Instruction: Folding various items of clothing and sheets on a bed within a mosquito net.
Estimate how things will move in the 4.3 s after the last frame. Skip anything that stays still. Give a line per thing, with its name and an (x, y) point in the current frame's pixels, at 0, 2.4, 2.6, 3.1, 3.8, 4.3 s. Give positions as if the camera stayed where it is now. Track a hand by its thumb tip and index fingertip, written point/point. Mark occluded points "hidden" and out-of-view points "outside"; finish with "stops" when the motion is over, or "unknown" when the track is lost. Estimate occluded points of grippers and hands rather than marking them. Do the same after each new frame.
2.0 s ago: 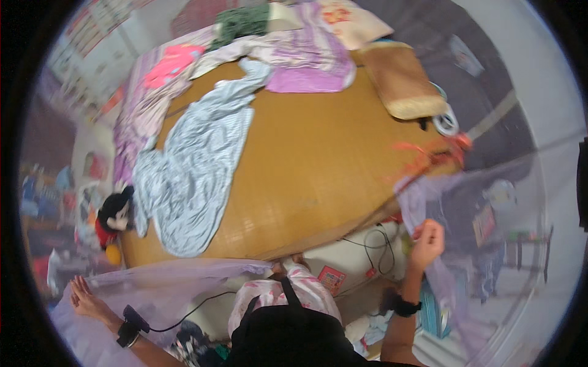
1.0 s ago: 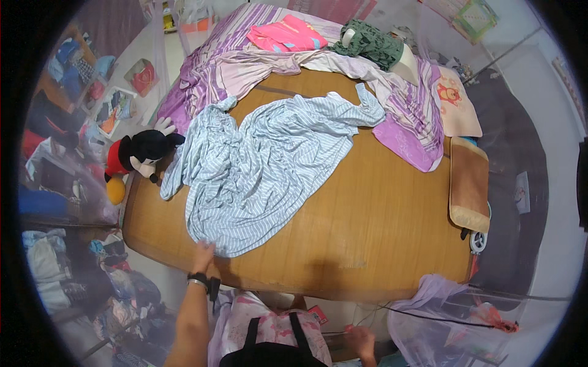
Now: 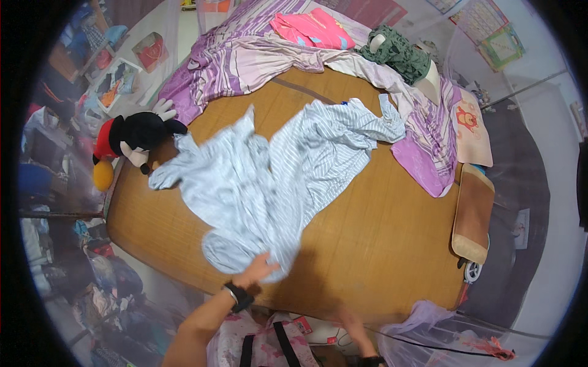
blue and white striped cloth: (271, 179) (294, 215) (292, 214) (298, 211) (303, 206) (297, 212)
purple floral bed sheet: (326, 60) (326, 60) (326, 60) (326, 60) (384, 72) (386, 112)
small blue and white shirt: hidden (368, 126) (368, 126) (369, 124) (366, 136) (381, 282)
left hand: (286, 264)/(285, 254) (299, 236)/(283, 211) (293, 223)/(283, 210) (300, 220)/(292, 211) stops
right hand: (345, 310)/(340, 308) (367, 215)/(370, 209) (368, 188)/(372, 182) (360, 149)/(361, 144) (394, 161)/(398, 160) (406, 297)/(406, 296)

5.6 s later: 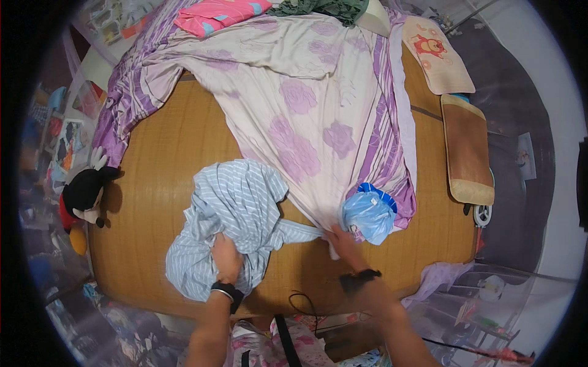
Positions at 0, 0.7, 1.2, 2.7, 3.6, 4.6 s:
blue and white striped cloth: (230, 220) (231, 237) (222, 251) (275, 99) stops
purple floral bed sheet: (294, 101) (269, 121) (269, 121) (224, 109) (206, 119) (185, 132)
small blue and white shirt: (369, 214) (394, 236) (290, 263) (288, 193) stops
left hand: (241, 248)/(228, 239) (237, 278)/(216, 259) (223, 297)/(215, 285) (218, 300)/(219, 298) (160, 218)/(169, 209) (117, 251)/(120, 249)
right hand: (327, 233)/(331, 229) (327, 235)/(335, 228) (245, 279)/(243, 275) (269, 204)/(269, 201) (297, 270)/(294, 265) (299, 258)/(302, 255)

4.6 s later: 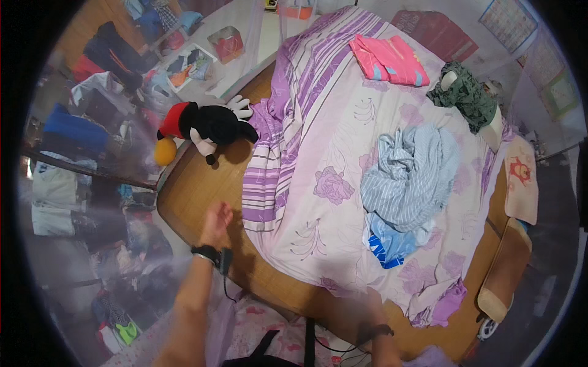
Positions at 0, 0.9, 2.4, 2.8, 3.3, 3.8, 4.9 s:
purple floral bed sheet: (345, 165) (345, 165) (345, 165) (318, 147) (301, 156) (301, 175) (364, 169)
Mickey Mouse plush toy: (202, 127) (195, 124) (335, 200) stops
left hand: (220, 200)/(223, 201) (195, 134)/(198, 129) (237, 166)/(238, 168) (236, 141)/(237, 144) (136, 225)/(137, 229) (146, 234)/(145, 230) (283, 296)/(286, 290)
right hand: (362, 290)/(363, 289) (294, 280)/(314, 266) (330, 259)/(330, 262) (279, 281)/(296, 268) (295, 298)/(298, 296) (299, 312)/(299, 317) (331, 315)/(324, 312)

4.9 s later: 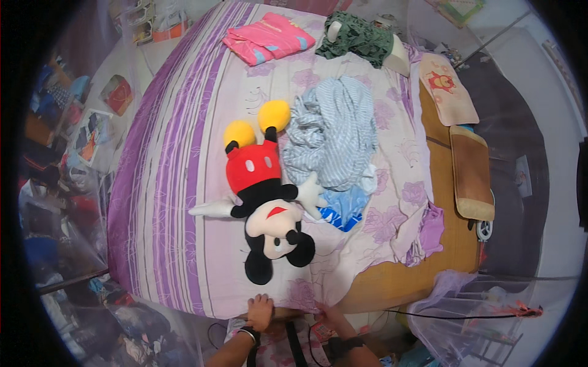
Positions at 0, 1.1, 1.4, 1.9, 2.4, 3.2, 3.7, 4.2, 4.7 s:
purple floral bed sheet: (276, 151) (290, 198) (269, 198) (286, 174) (278, 176) stops
Mickey Mouse plush toy: (263, 195) (263, 195) (263, 195) (263, 195) (263, 195) (195, 175) (135, 223) (130, 224) (147, 230)
sheer purple mosquito net flap: (459, 312) (459, 312) (459, 312) (459, 312) (459, 312) (459, 312) (459, 312) (459, 312) (475, 319)
left hand: (271, 306)/(269, 299) (247, 315)/(249, 319) (234, 322)/(237, 327) (246, 338)/(249, 348) (226, 283)/(223, 287) (187, 231)/(176, 214) (133, 266)/(130, 258) (140, 277)/(133, 271) (209, 311)/(201, 297)
right hand: (324, 300)/(316, 300) (352, 307)/(351, 305) (364, 278)/(368, 281) (397, 311)/(399, 312) (363, 309)/(366, 308) (349, 302)/(356, 306) (319, 318)/(323, 323) (400, 339)/(406, 329) (478, 340)/(490, 330)

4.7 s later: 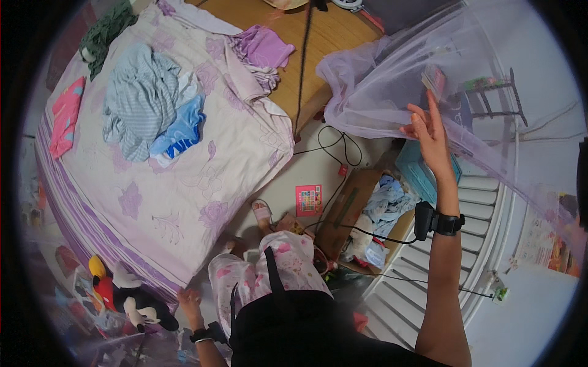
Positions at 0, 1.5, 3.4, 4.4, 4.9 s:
pink picture book: (309, 200) (309, 200) (309, 200) (310, 198) (334, 180)
sheer purple mosquito net flap: (409, 92) (452, 71) (366, 30) stops
left hand: (190, 291)/(182, 287) (378, 101)/(378, 92) (268, 101)/(262, 91) (256, 89)/(248, 81) (261, 101)/(255, 95)
right hand: (415, 115)/(427, 91) (501, 46)/(503, 39) (335, 198)/(332, 197) (314, 194)/(320, 193) (335, 193)/(336, 193)

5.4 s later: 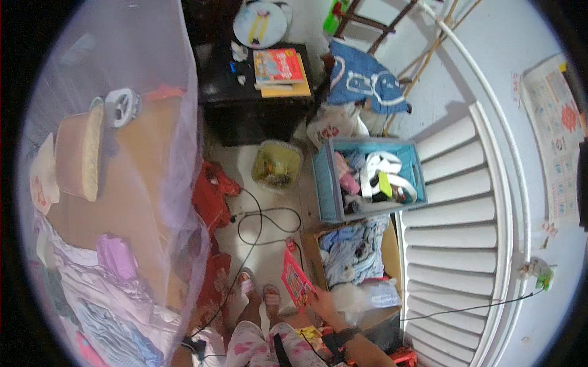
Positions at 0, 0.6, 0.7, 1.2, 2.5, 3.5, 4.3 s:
pink picture book: (297, 280) (292, 179) (287, 158) (289, 71) (276, 68) stops
sheer purple mosquito net flap: (170, 156) (170, 156) (170, 156) (170, 156) hidden (202, 96) (168, 95)
left hand: (233, 342)/(229, 332) (193, 325)/(187, 312) (188, 329)/(182, 318) (165, 327)/(171, 320) (96, 253)/(89, 245) (139, 300)/(141, 305) (142, 252)/(132, 257)
right hand: (309, 290)/(311, 290) (329, 169)/(321, 178) (323, 142)/(313, 153) (320, 36)/(319, 51) unknown

